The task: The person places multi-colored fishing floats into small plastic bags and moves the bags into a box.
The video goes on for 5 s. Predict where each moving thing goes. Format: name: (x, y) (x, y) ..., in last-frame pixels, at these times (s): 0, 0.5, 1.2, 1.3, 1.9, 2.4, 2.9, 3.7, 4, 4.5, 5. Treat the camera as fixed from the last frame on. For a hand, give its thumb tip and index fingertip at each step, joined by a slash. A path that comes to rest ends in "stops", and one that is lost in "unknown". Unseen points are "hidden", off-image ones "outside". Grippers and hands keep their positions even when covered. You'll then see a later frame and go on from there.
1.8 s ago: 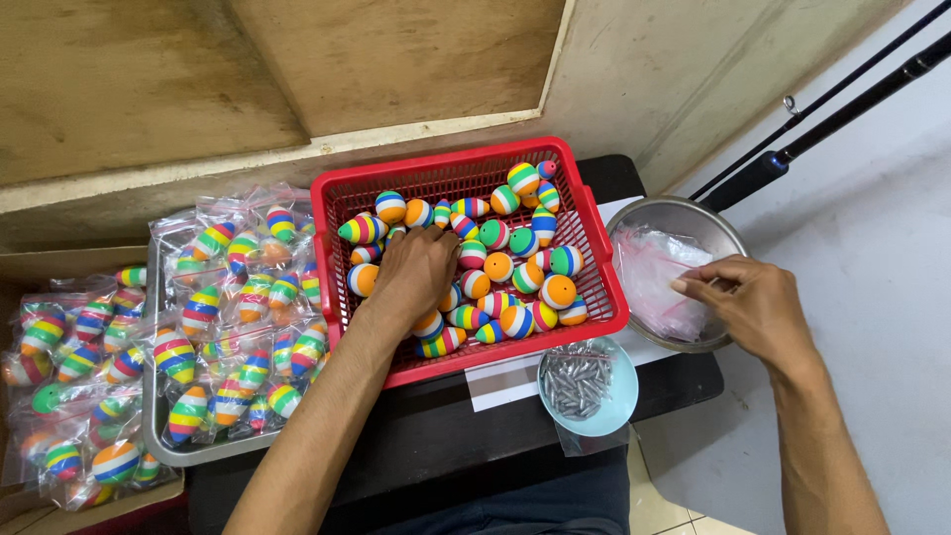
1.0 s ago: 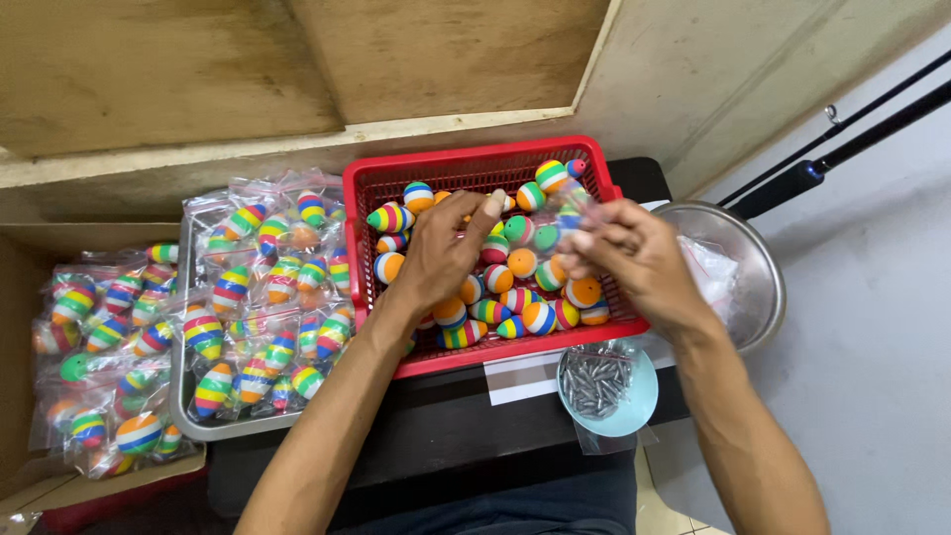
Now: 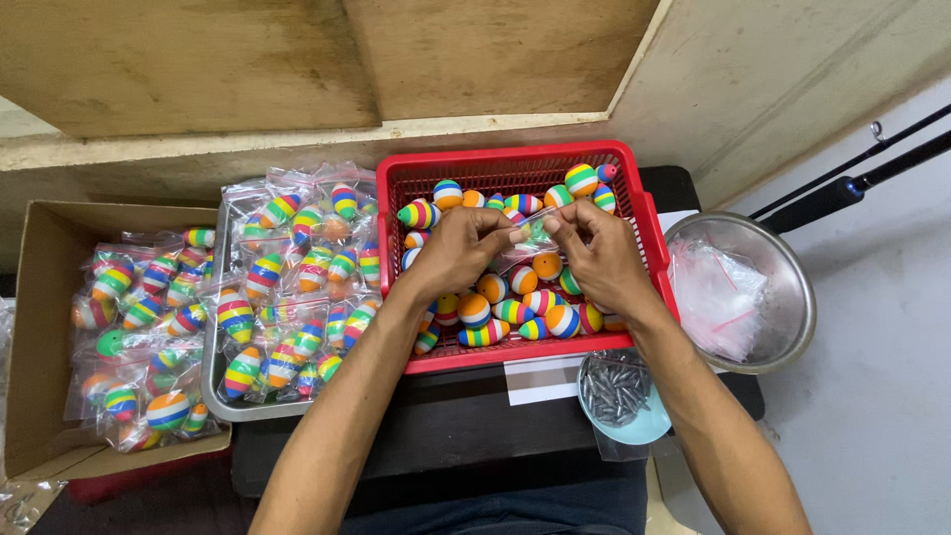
small clear zip bag: (532, 233) (531, 235) (518, 237) (518, 236) (518, 237) (498, 207) (494, 205) (494, 198) (494, 200) (501, 207) (500, 213)
rainbow-striped fishing float: hidden hidden hidden hidden hidden hidden hidden hidden hidden (539, 187) (497, 216)
left hand: (518, 233)/(521, 245) (515, 226)/(519, 247) (544, 255)/(528, 208) (542, 262)/(530, 213) (538, 259)/(533, 208) (518, 213)/(498, 183) (524, 215)/(500, 180) (515, 208)/(493, 177) (513, 210)/(493, 180) (523, 225)/(504, 185) (523, 222)/(510, 185)
right hand: (546, 219)/(547, 229) (566, 209)/(556, 183) (559, 221)/(524, 238) (552, 226)/(521, 244) (546, 225)/(527, 252) (553, 225)/(543, 214) (516, 287)/(512, 266) (514, 231)/(520, 218) (518, 233)/(514, 216) (548, 181)/(556, 163) (518, 205)/(513, 198)

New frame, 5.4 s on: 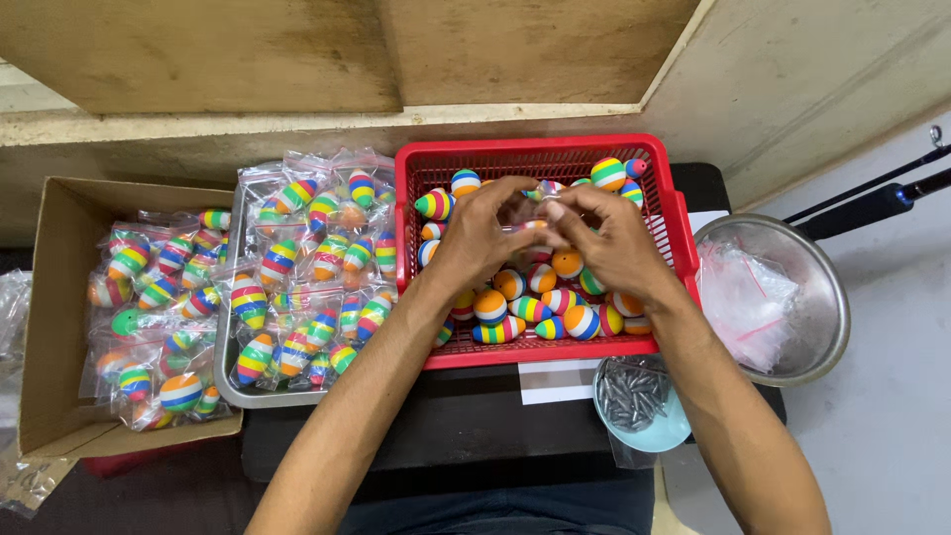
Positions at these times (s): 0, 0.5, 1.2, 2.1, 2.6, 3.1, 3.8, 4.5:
small clear zip bag: (532, 217) (540, 212) (536, 219) (535, 234) (538, 236) (533, 232) (535, 222) (546, 199)
rainbow-striped fishing float: (530, 224) (535, 223) (527, 231) (531, 242) (534, 244) (528, 242) (531, 234) (539, 214)
left hand: (550, 234)/(537, 185) (551, 228)/(548, 215) (536, 192)/(540, 202) (541, 196)/(557, 201) (543, 203)/(551, 212) (534, 194)/(539, 206) (529, 189)/(531, 201) (555, 227)/(549, 209)
right hand: (549, 203)/(536, 205) (561, 193)/(555, 188) (558, 203)/(563, 174) (544, 212)/(544, 204) (546, 212)/(544, 207) (553, 213)/(550, 213) (562, 201)/(566, 209) (581, 177)/(577, 193)

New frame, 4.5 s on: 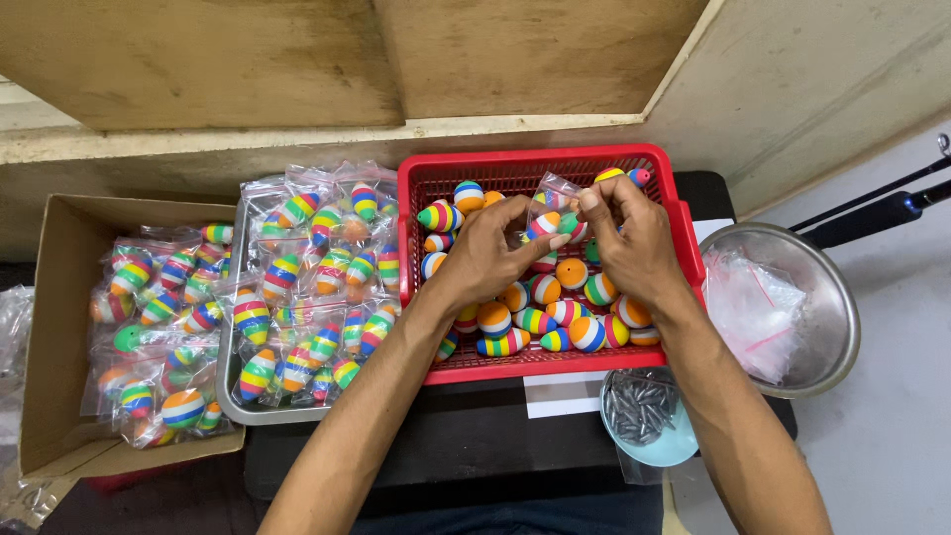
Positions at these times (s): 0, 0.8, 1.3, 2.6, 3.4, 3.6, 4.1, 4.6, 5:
small clear zip bag: (550, 213) (350, 213) (160, 265) hidden hidden hidden hidden hidden hidden
rainbow-striped fishing float: (542, 227) (349, 233) (162, 278) hidden hidden hidden hidden hidden hidden
left hand: (559, 241)/(553, 222) (366, 253)/(310, 205) (182, 276)/(153, 277) (529, 220)/(532, 200) (520, 222)/(528, 218) (523, 215)/(531, 212) (517, 208)/(519, 206) stops
right hand: (584, 191)/(581, 206) (543, 246)/(539, 234) (540, 246)/(543, 242) (578, 222)/(567, 213) (613, 194)/(602, 185) (590, 209)/(576, 196) (555, 239)/(548, 227) (553, 324)/(546, 313) (534, 331)/(533, 310)

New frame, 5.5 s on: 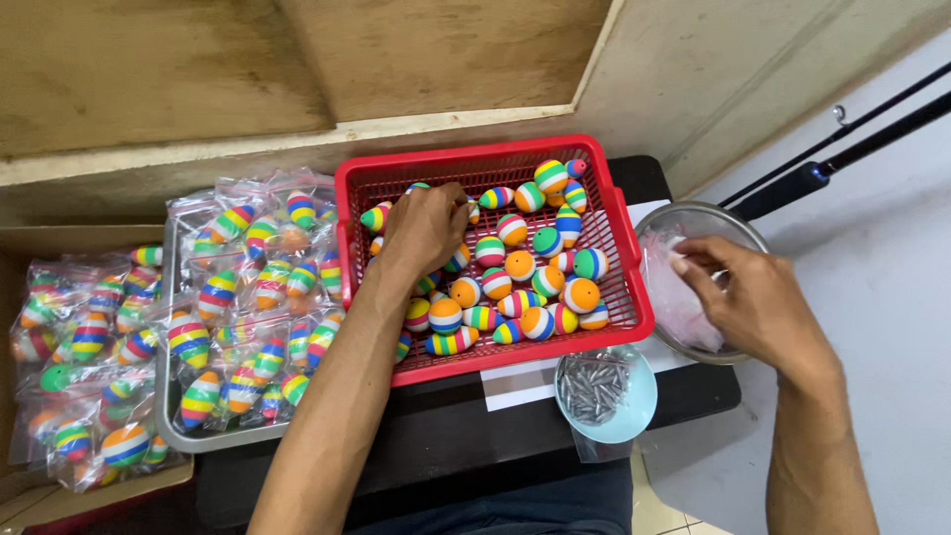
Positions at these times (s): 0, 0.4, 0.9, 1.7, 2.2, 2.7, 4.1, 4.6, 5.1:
small clear zip bag: hidden (675, 274) (686, 256) (499, 198) (502, 196) (501, 214) (489, 208) (470, 179) (475, 179)
rainbow-striped fishing float: (519, 303) (519, 303) (519, 303) (519, 303) (519, 303) (519, 303) (519, 303) (519, 303) (528, 252)
left hand: (465, 207)/(455, 211) (467, 209)/(454, 214) (468, 208)/(459, 209) (489, 182)/(479, 199) (502, 200)/(501, 187) (496, 204)/(497, 215) (517, 229)/(508, 185) (501, 193)/(485, 161) (500, 193)/(488, 165)
right hand: (679, 265)/(676, 251) (679, 280)/(704, 258) (704, 258)/(711, 254) (503, 204)/(517, 194) (519, 193)/(522, 157) (520, 182)/(520, 184) (526, 190)/(492, 206) (514, 222)/(516, 222) (509, 317)/(503, 300)

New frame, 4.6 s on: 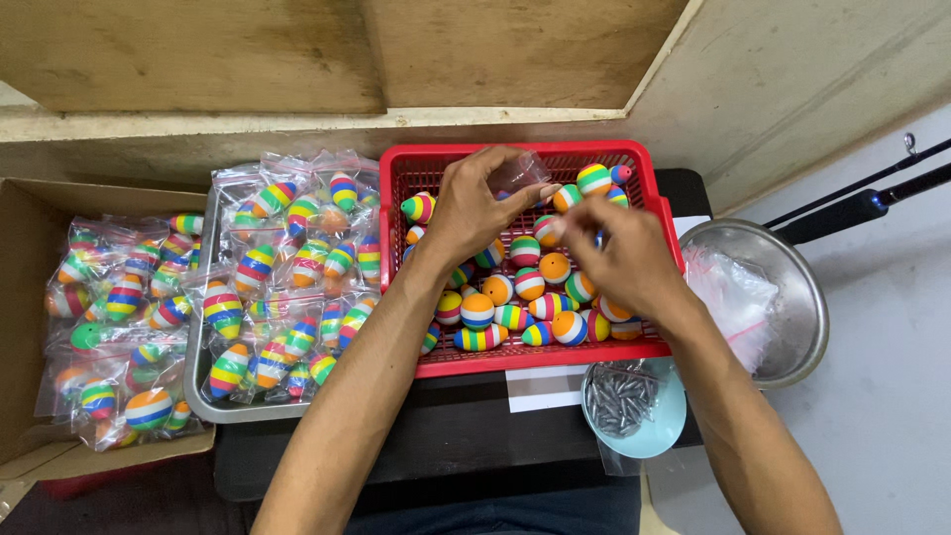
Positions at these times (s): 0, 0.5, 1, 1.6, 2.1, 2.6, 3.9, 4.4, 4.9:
small clear zip bag: (519, 177) (523, 177) (524, 185) (525, 190) (528, 196) (532, 201) stops
rainbow-striped fishing float: (550, 306) (566, 256) (583, 200) (564, 177) (549, 184) (540, 189) (542, 213) (532, 216) (532, 213)
left hand: (550, 194)/(536, 160) (547, 194)/(538, 165) (545, 205)/(535, 164) (550, 209)/(542, 167) (554, 210)/(545, 169) (555, 210)/(546, 164) (553, 209)/(555, 173) (544, 188)/(550, 192) (547, 182)/(549, 183)
right hand: (561, 225)/(562, 225) (543, 321)/(538, 302) (594, 178)/(590, 158) (580, 167)/(592, 152) (562, 175)/(580, 160) (546, 193)/(566, 168) (571, 183)/(560, 191) (560, 191)/(553, 183) (567, 189)/(569, 168)

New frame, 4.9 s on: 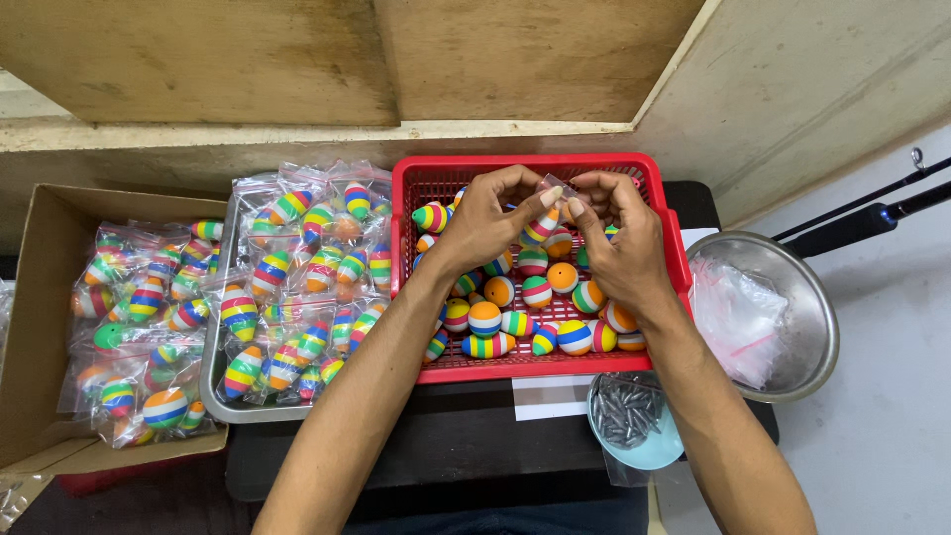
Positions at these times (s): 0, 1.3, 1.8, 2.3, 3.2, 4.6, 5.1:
left hand: (556, 193)/(557, 194) (549, 189)/(561, 195) (553, 207)/(565, 205) (552, 201)/(559, 207) (547, 192)/(553, 205) (529, 171)/(530, 180) (538, 181)/(542, 187)
right hand: (576, 200)/(578, 180) (582, 197)/(587, 176) (567, 204)/(570, 205) (566, 207)/(567, 210) (564, 208)/(566, 211) (580, 188)/(580, 215) (564, 206)/(569, 216)

